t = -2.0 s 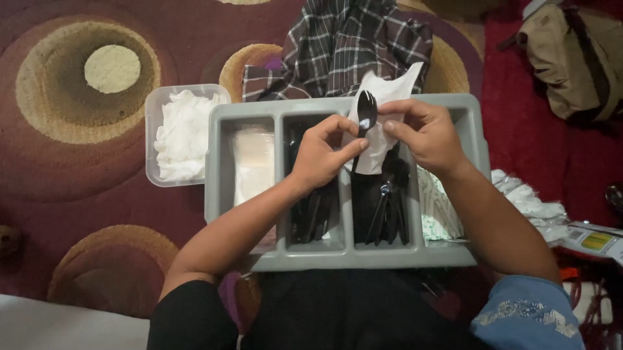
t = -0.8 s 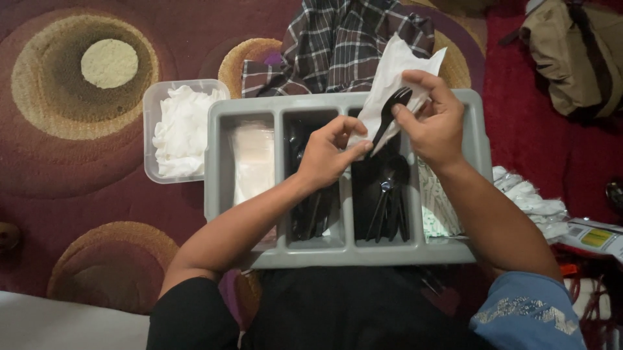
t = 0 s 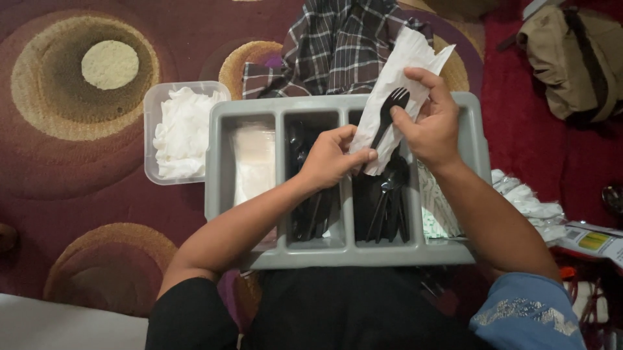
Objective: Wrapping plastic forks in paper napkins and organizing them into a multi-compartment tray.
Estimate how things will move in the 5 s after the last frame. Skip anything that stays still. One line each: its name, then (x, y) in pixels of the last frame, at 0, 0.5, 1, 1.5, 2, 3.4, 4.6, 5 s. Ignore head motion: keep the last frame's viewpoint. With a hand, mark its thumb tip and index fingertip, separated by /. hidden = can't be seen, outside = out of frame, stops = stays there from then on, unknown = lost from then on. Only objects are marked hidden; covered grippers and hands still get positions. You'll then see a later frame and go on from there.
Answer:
black plastic fork: (385, 122) (384, 127) (383, 130) (384, 130) (387, 133) (364, 127) (372, 126) (367, 131)
white paper napkin: (397, 97) (398, 99) (399, 100) (401, 101) (404, 101) (373, 103) (379, 100) (370, 107)
left hand: (375, 157)/(370, 147) (369, 155)/(362, 151) (370, 162)/(368, 140) (369, 162)/(372, 153) (369, 164)/(374, 150) (364, 142)/(359, 137) (364, 150)/(360, 140) (335, 113)/(335, 95)
right hand: (390, 112)/(407, 72) (384, 110)/(406, 74) (393, 104)/(414, 70) (413, 100)/(426, 65) (419, 95)/(436, 63) (414, 112)/(439, 67) (362, 138)/(367, 106) (362, 142)/(362, 121)

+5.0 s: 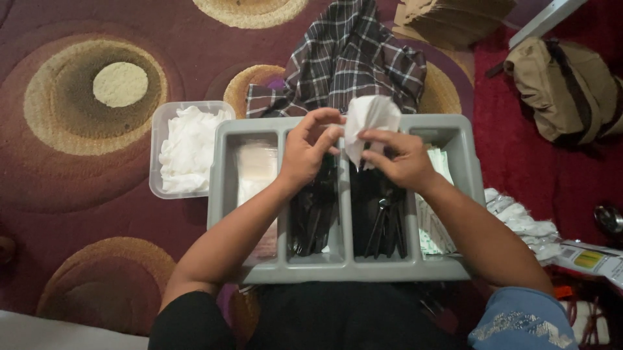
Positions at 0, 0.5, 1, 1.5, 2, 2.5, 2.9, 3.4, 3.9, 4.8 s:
black plastic fork: (367, 147) (359, 159) (357, 163) (358, 161) (354, 166) (353, 170) (351, 171) hidden hidden hidden
white paper napkin: (370, 124) (356, 138) (351, 141) (354, 139) (355, 145) (354, 149) (355, 150) (359, 160) (359, 159) (351, 159)
left hand: (337, 128)/(337, 112) (336, 130)/(338, 109) (326, 125)/(327, 119) (341, 135)/(337, 125) (344, 137)/(351, 134) (351, 144)/(349, 127) (347, 142)/(347, 129) (357, 155)/(358, 144) (356, 154)/(357, 143) (354, 148)/(351, 137)
right hand: (362, 156)/(362, 136) (357, 169)/(350, 151) (357, 173)/(348, 157) (358, 170)/(348, 153) (358, 177)/(349, 163) (356, 180)/(345, 164) (372, 145)/(368, 119) (374, 143)/(370, 136) (365, 150)/(367, 140) (366, 151)/(359, 146)

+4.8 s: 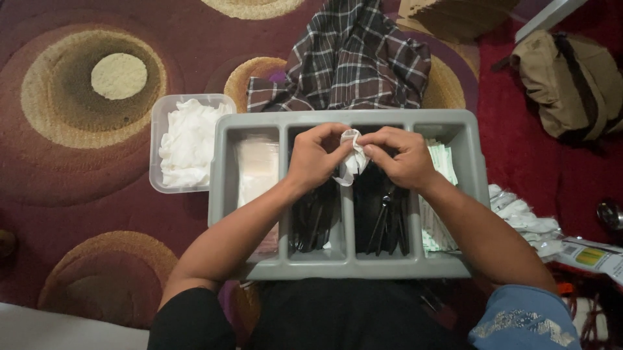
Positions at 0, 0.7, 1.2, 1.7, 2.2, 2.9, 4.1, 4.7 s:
black plastic fork: hidden hidden (344, 177) hidden hidden (375, 132) (380, 125) (382, 121)
white paper napkin: (351, 156) (346, 144) (345, 145) (347, 148) (364, 127) (382, 116) (390, 111) (391, 110)
left hand: (354, 145)/(351, 133) (355, 135)/(347, 117) (348, 131)/(346, 120) (354, 137)/(352, 127) (361, 154)/(351, 117) (355, 148)/(358, 139) (365, 153)/(364, 140) (363, 150)/(361, 157)
right hand: (366, 147)/(360, 142) (358, 152)/(351, 133) (361, 152)/(358, 130) (353, 174)/(348, 146) (371, 155)/(369, 126) (387, 133)/(395, 98) (371, 138)/(400, 91) (373, 135)/(403, 87)

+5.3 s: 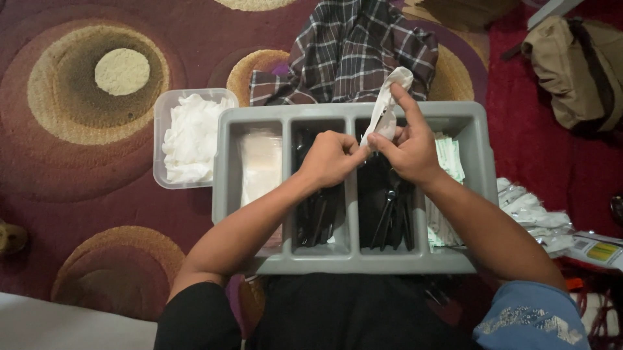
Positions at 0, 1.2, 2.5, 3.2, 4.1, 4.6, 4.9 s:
black plastic fork: (382, 116) (381, 115) hidden hidden (422, 116) (457, 103) (456, 108)
white paper napkin: (386, 108) (385, 106) (387, 102) (390, 98) (454, 78) (471, 86) (476, 80)
left hand: (364, 149)/(354, 168) (382, 144)/(381, 141) (362, 136)/(360, 138) (361, 141)/(364, 136) (370, 155)/(368, 153) (429, 172)/(419, 172) (435, 179)/(429, 178)
right hand: (371, 138)/(395, 88) (370, 126)/(391, 86) (373, 127)/(397, 85) (374, 128)/(403, 79) (441, 101)/(473, 54) (483, 82)/(491, 70) (485, 86)/(503, 51)

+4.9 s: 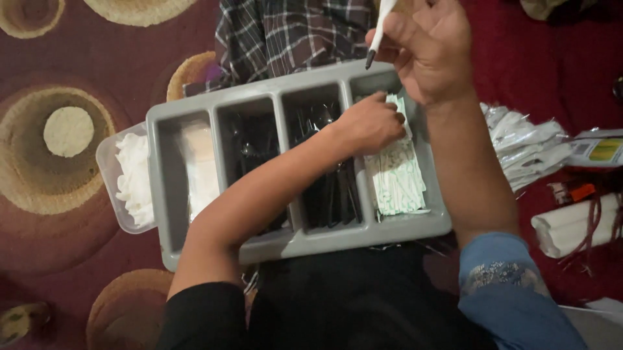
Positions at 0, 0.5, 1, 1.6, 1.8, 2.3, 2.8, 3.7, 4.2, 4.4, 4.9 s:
white paper napkin: (383, 19) (323, 32) (293, 72) (292, 74) (286, 78) (303, 69) (301, 65) (299, 57) (301, 81) (297, 88) (328, 26)
green-and-white toothpick packet: hidden (294, 108) (293, 109) (297, 110) (293, 114) (307, 100) (304, 96) (298, 106) (300, 121) (300, 127) (318, 71)
clear plastic sleeve: hidden hidden hidden hidden hidden hidden hidden (252, 91) (284, 113) (279, 122) (302, 82)
left hand: (393, 134)/(387, 135) (290, 111)/(295, 96) (291, 104)/(283, 90) (296, 110)/(291, 99) (288, 115)/(282, 106) (190, 149)/(182, 130) (190, 133)/(190, 125) (254, 69)/(247, 59) (273, 79)/(270, 69) (254, 66)/(256, 64) (257, 97)/(277, 87)
right hand: (392, 24)/outside (324, 81)/(328, 9) (304, 120)/(298, 56) (305, 121)/(295, 55) (303, 120)/(292, 58) (314, 110)/(304, 50) (312, 108)/(301, 48) (304, 121)/(302, 31) (302, 138)/(302, 52) (305, 142)/(296, 58) (323, 81)/(338, 3)

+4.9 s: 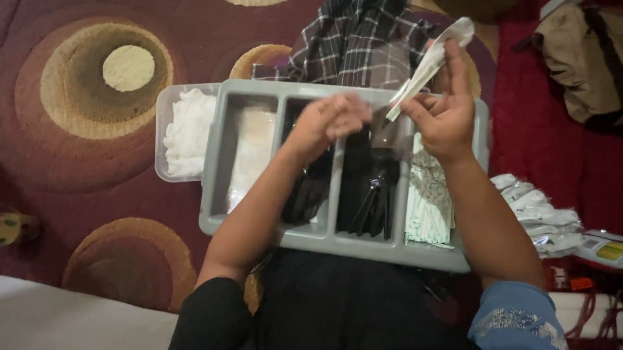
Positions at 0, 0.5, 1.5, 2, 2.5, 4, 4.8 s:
white paper napkin: (432, 61) (419, 67) (362, 132) (366, 127) (364, 127) (364, 116) (342, 97)
green-and-white toothpick packet: (407, 96) (399, 103) (371, 157) (375, 151) (373, 151) (376, 143) (360, 122)
clear plastic sleeve: (388, 102) (381, 105) (328, 82) (323, 79) (342, 88) (341, 91) (318, 79)
left hand: (342, 103)/(357, 99) (373, 133)/(376, 132) (326, 84)/(319, 82) (331, 87)/(322, 82) (350, 102)/(343, 90) (354, 116)/(351, 96) (351, 103)/(340, 98)
right hand: (406, 107)/(452, 44) (396, 117)/(436, 49) (376, 165)/(361, 116) (380, 158)/(363, 109) (375, 158)/(362, 112) (384, 152)/(389, 124) (371, 143)/(378, 109)

